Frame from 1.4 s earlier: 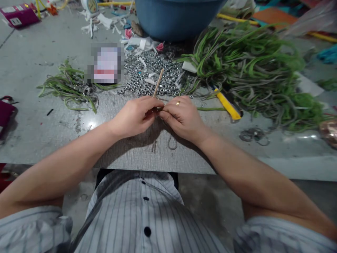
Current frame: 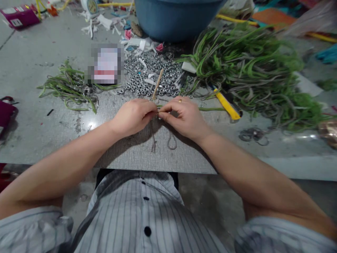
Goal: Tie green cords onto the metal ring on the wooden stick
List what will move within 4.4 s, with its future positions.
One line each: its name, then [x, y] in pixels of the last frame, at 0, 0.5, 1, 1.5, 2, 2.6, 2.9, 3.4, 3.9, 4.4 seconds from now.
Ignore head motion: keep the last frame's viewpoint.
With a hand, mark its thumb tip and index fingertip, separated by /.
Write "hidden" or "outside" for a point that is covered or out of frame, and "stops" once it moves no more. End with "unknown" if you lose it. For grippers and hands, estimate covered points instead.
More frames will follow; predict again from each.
green cord: [158, 110] [153, 105] [152, 104] [153, 105] [157, 109] [159, 111] [160, 111] [151, 114] [151, 114] [149, 110]
left hand: [150, 112]/[153, 115] [148, 113]/[149, 117] [149, 114]/[150, 117] [148, 114]/[150, 117] [148, 116]/[151, 115] [151, 117]/[152, 114] [150, 118]/[151, 114] [138, 118]/[137, 116] [132, 117]/[133, 120] [125, 114]/[124, 116]
right hand: [157, 113]/[158, 117] [156, 118]/[153, 116] [154, 119]/[152, 116] [157, 115]/[156, 117] [158, 116]/[158, 119] [163, 113]/[163, 115] [165, 112]/[164, 113] [165, 115]/[164, 117] [171, 112]/[171, 113] [177, 106]/[180, 108]

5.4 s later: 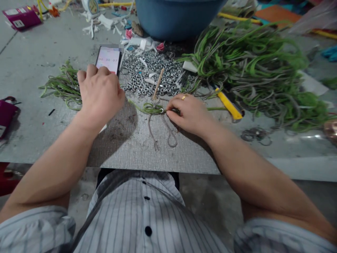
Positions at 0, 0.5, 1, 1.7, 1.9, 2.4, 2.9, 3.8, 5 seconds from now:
green cord: [148, 109] [158, 111] [160, 111] [159, 111] [161, 111] [160, 114] [157, 112] [161, 111] [158, 112]
gray cord: [161, 118] [161, 121] [162, 122] [162, 125] [160, 126] [160, 119] [154, 119] [156, 116] [159, 118]
left hand: [116, 88]/[118, 90] [151, 115]/[154, 111] [150, 116]/[151, 114] [151, 117]/[151, 116] [150, 117]/[150, 117] [150, 117]/[151, 117] [149, 115]/[152, 115] [150, 115]/[152, 115] [152, 125]/[160, 125]
right hand: [167, 111]/[164, 115] [163, 115]/[161, 119] [168, 110]/[166, 114] [166, 132]/[160, 133] [159, 135]/[159, 138] [161, 104]/[161, 107] [157, 116]/[153, 116] [158, 116]/[155, 107] [166, 109]/[156, 104]

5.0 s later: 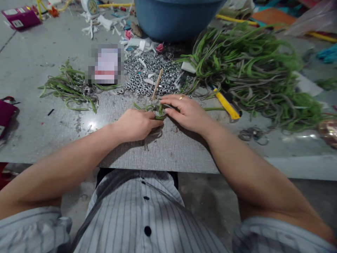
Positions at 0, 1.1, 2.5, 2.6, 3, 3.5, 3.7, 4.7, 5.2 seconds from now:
gray cord: [158, 118] [158, 118] [160, 112] [161, 111] [161, 107] [158, 108] [157, 110] [154, 114] [153, 116]
left hand: [151, 125]/[159, 125] [146, 129]/[158, 131] [153, 105]/[161, 106] [154, 110]/[163, 106] [154, 109]/[162, 97] [150, 106]/[153, 110] [147, 107]/[149, 110] [148, 114]/[150, 118] [147, 114]/[149, 118]
right hand: [165, 109]/[156, 105] [165, 104]/[159, 106] [157, 110]/[159, 111] [158, 106]/[161, 106] [155, 113]/[157, 106] [159, 105]/[162, 104] [158, 109]/[163, 109] [156, 116]/[155, 116] [151, 121]/[151, 121]

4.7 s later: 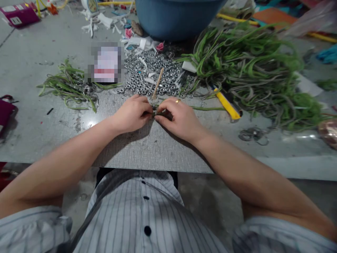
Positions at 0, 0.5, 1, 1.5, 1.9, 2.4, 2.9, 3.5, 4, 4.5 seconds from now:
gray cord: [155, 114] [153, 116] [154, 120] [153, 124] [152, 127] [153, 123] [151, 126] [154, 127] [155, 124] [159, 120]
left hand: [148, 114]/[150, 117] [147, 114]/[149, 118] [140, 112]/[149, 113] [140, 107]/[139, 111] [141, 102]/[140, 107] [141, 103]/[140, 107] [141, 102]/[144, 99] [151, 119]/[150, 98] [148, 120]/[137, 97] [148, 117]/[137, 98]
right hand: [157, 116]/[155, 115] [152, 120]/[151, 121] [152, 125]/[154, 127] [151, 132]/[157, 134] [151, 141]/[160, 144] [154, 129]/[156, 131] [156, 121]/[154, 124] [156, 116]/[156, 102] [158, 116]/[170, 97] [168, 102]/[172, 99]

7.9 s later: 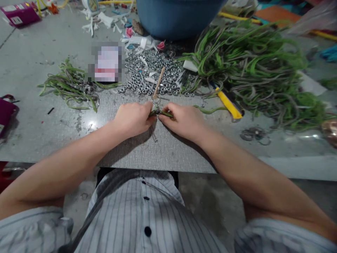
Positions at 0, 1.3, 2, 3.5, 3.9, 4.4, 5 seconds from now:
left hand: [151, 116]/[144, 112] [136, 113]/[149, 110] [144, 116]/[143, 117] [152, 116]/[145, 112] [143, 121]/[142, 124] [142, 107]/[140, 107] [130, 100]/[134, 101]
right hand: [160, 117]/[161, 114] [165, 114]/[154, 112] [164, 119]/[163, 122] [160, 118]/[161, 115] [163, 122]/[165, 126] [164, 109]/[164, 111] [167, 101]/[161, 95]

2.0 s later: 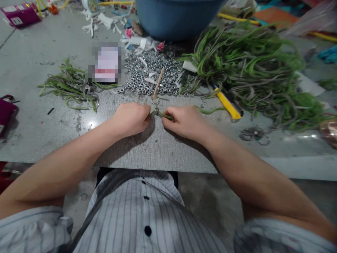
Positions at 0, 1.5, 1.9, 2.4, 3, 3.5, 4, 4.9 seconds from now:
left hand: [144, 117]/[143, 117] [152, 116]/[145, 112] [143, 121]/[142, 124] [142, 107]/[139, 108] [130, 100]/[134, 101] [137, 102]/[141, 103] [140, 104]/[145, 105] [144, 113]/[150, 117]
right hand: [164, 119]/[163, 122] [160, 118]/[161, 115] [163, 122]/[164, 126] [164, 109]/[163, 111] [167, 101]/[160, 95] [169, 100]/[160, 101] [172, 97]/[164, 102] [154, 116]/[149, 100]

